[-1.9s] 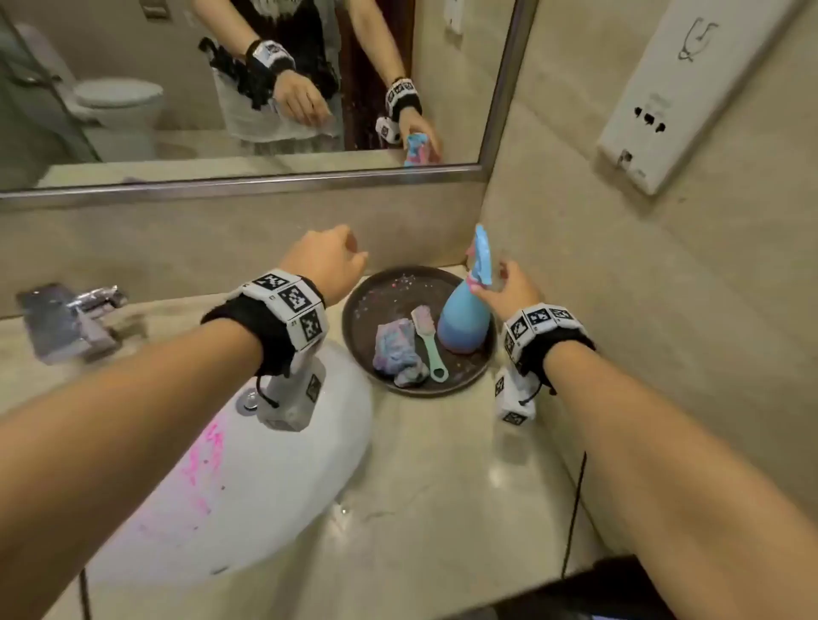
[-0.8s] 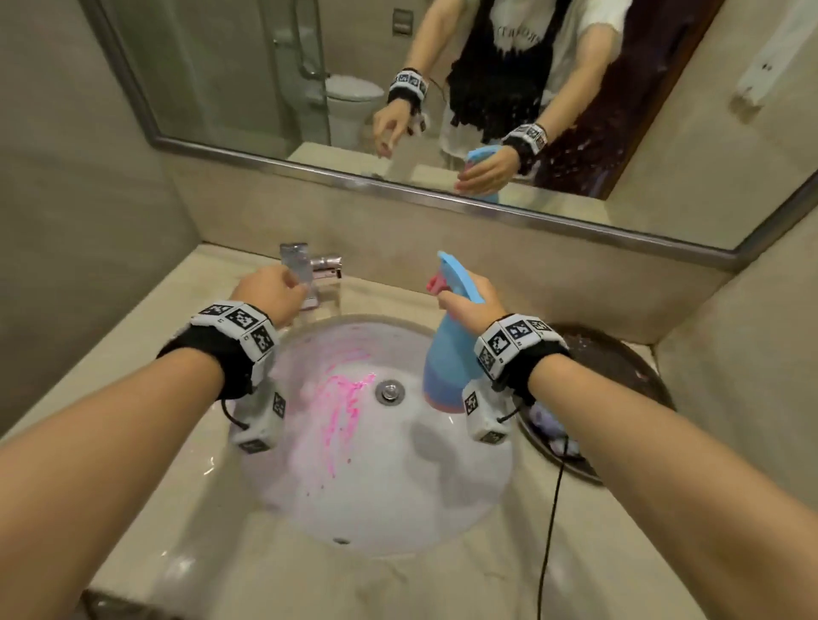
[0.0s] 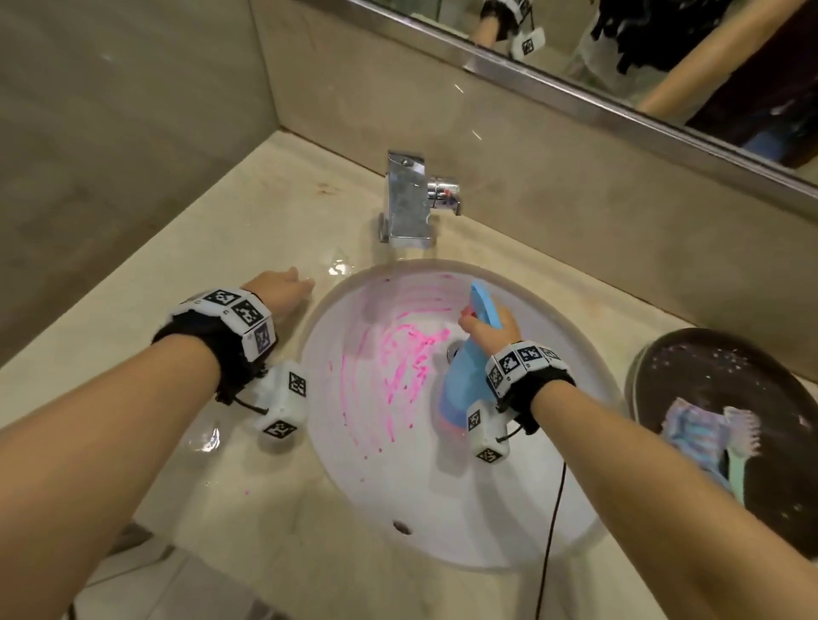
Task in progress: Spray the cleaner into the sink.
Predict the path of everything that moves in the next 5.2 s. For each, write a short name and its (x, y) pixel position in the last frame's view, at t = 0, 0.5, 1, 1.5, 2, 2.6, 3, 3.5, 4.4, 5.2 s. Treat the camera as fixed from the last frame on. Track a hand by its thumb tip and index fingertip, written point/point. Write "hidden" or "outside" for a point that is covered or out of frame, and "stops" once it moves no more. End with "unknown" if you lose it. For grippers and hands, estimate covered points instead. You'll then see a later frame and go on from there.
blue spray bottle: (467, 367) (455, 371) (455, 366) (462, 375) (446, 378) (433, 372) (429, 373) (427, 379) (445, 429) (479, 474)
left hand: (309, 284)/(293, 273) (311, 299)/(295, 285) (314, 300)/(296, 278) (320, 296)/(298, 273) (319, 298)/(299, 276) (316, 302)/(299, 278) (317, 304)/(301, 277) (312, 314)/(290, 281) (283, 389)/(252, 356) (292, 415)/(263, 375)
right hand: (465, 321)/(467, 319) (444, 326)/(444, 324) (452, 321)/(452, 323) (460, 326)/(460, 322) (435, 329)/(434, 324) (415, 328)/(414, 322) (409, 326)/(407, 321) (401, 338)/(396, 332) (402, 394)/(399, 394) (424, 467)/(418, 462)

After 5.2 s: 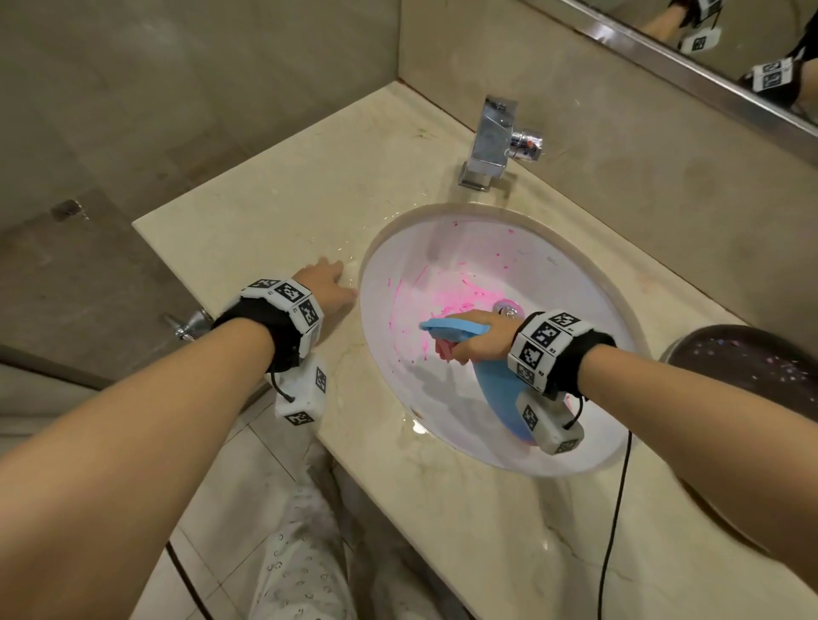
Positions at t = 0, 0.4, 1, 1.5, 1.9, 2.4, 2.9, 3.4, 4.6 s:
blue spray bottle: (496, 378) (507, 385) (537, 365) (502, 341) (463, 321) (502, 314) (675, 373) outside outside
left hand: (355, 290)/(339, 258) (358, 290)/(340, 270) (372, 267)/(352, 262) (359, 234)/(348, 218) (362, 213)/(358, 210) (426, 199)/(412, 205) (565, 229)/(538, 240) (727, 291)/(692, 293) (733, 340)/(700, 339)
right hand: (450, 357)/(445, 357) (461, 366)/(452, 363) (505, 328)/(499, 325) (473, 297)/(470, 294) (428, 280)/(431, 276) (487, 253)/(484, 255) (700, 307)/(690, 294) outside outside

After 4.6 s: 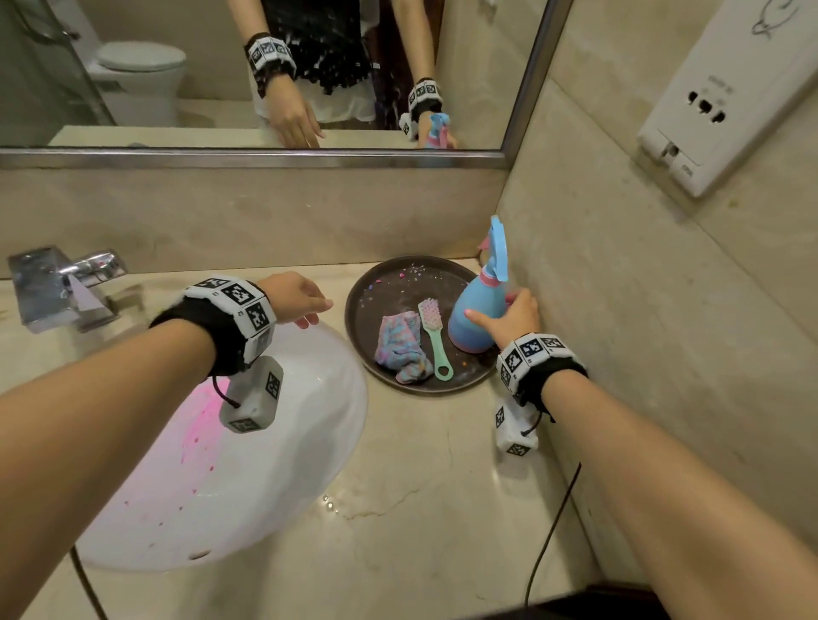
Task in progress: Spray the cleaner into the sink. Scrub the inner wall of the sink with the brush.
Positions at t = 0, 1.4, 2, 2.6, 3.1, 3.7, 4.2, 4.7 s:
blue spray bottle: (482, 299) (478, 323) stops
green scrub brush: (436, 339) (422, 296) (211, 370) (186, 347) (183, 348) (145, 360) (168, 354) (211, 361)
left hand: (331, 299)/(325, 310) (194, 338)/(195, 348) (18, 382)/(29, 372) (56, 398)/(35, 365) (62, 398)/(40, 367) stops
right hand: (464, 312)/(505, 301) (422, 325)/(426, 322) (219, 375)/(209, 383) (174, 360)/(178, 363) (144, 373)/(163, 365) (134, 379)/(125, 372) (144, 359)/(165, 340) (213, 379)/(201, 381)

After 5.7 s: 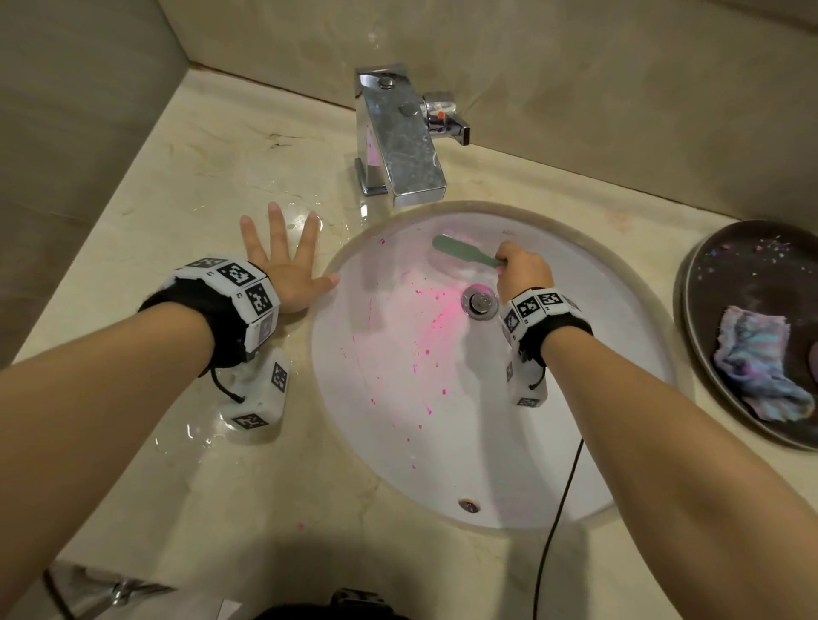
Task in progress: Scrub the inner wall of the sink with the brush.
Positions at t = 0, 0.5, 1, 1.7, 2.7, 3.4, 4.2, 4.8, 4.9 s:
green scrub brush: (474, 254) (469, 261) (455, 257) (483, 251) (471, 251) (483, 271) (439, 261) (446, 274) (474, 278)
right hand: (510, 264)/(498, 258) (502, 273)/(492, 265) (487, 269)/(478, 263) (520, 263)/(507, 260) (514, 257)/(498, 254) (518, 283)/(510, 284) (480, 265)/(471, 264) (479, 286)/(474, 288) (496, 292)/(499, 300)

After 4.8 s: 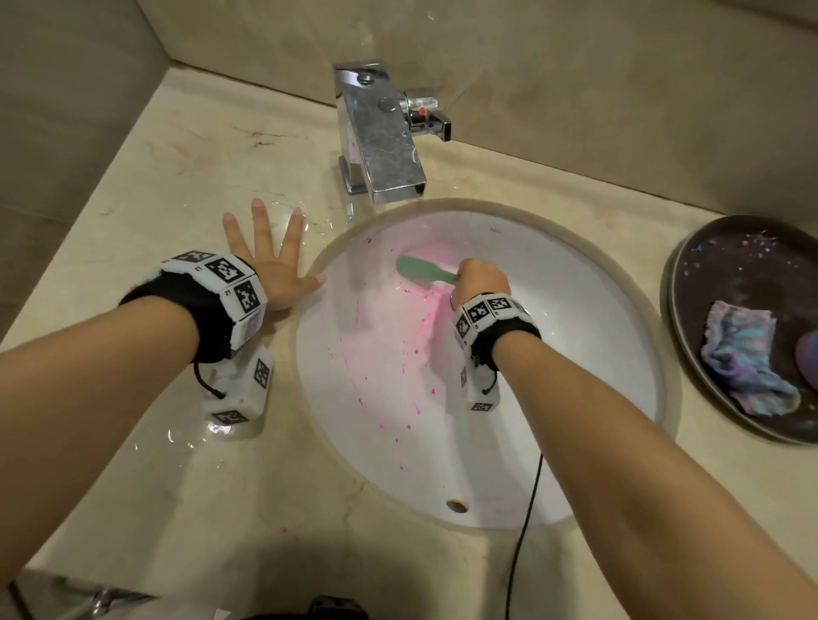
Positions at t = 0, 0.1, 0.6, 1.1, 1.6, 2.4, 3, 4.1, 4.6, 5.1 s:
green scrub brush: (435, 272) (463, 277) (463, 281) (498, 280) (494, 277) (501, 274) (483, 243) (479, 243) (477, 262) (455, 265)
right hand: (468, 284)/(463, 286) (484, 290)/(488, 298) (482, 293)/(487, 305) (532, 291)/(527, 296) (529, 288)/(521, 288) (533, 285)/(526, 286) (517, 252)/(513, 254) (505, 257)/(498, 264) (505, 279)/(499, 284) (483, 281)/(480, 287)

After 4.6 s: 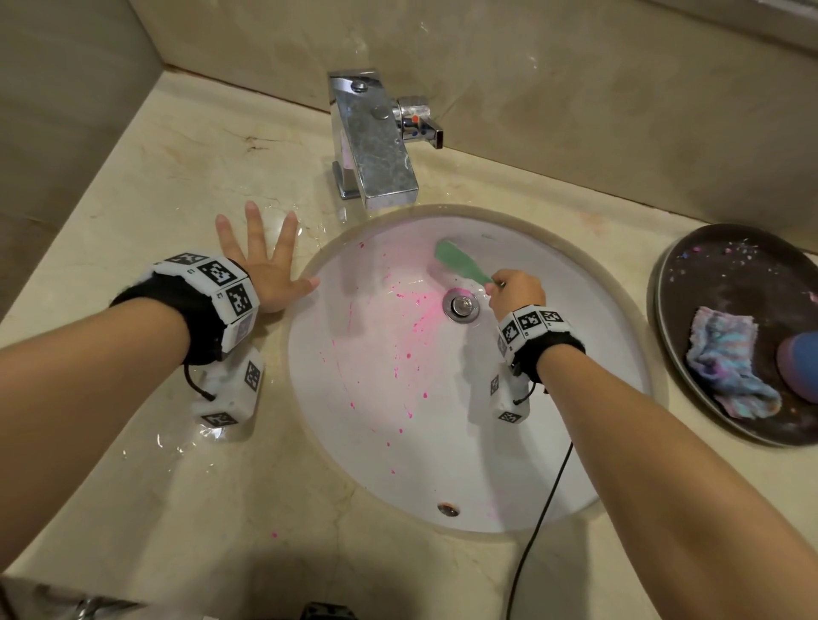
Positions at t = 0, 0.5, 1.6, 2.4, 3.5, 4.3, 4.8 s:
green scrub brush: (469, 267) (447, 270) (417, 252) (382, 261) (430, 252) (439, 247) (456, 251)
right hand: (496, 284)/(490, 289) (475, 286)/(471, 292) (449, 249)/(445, 253) (417, 253)/(414, 257) (459, 250)/(456, 253) (468, 246)/(466, 250) (491, 250)/(484, 249)

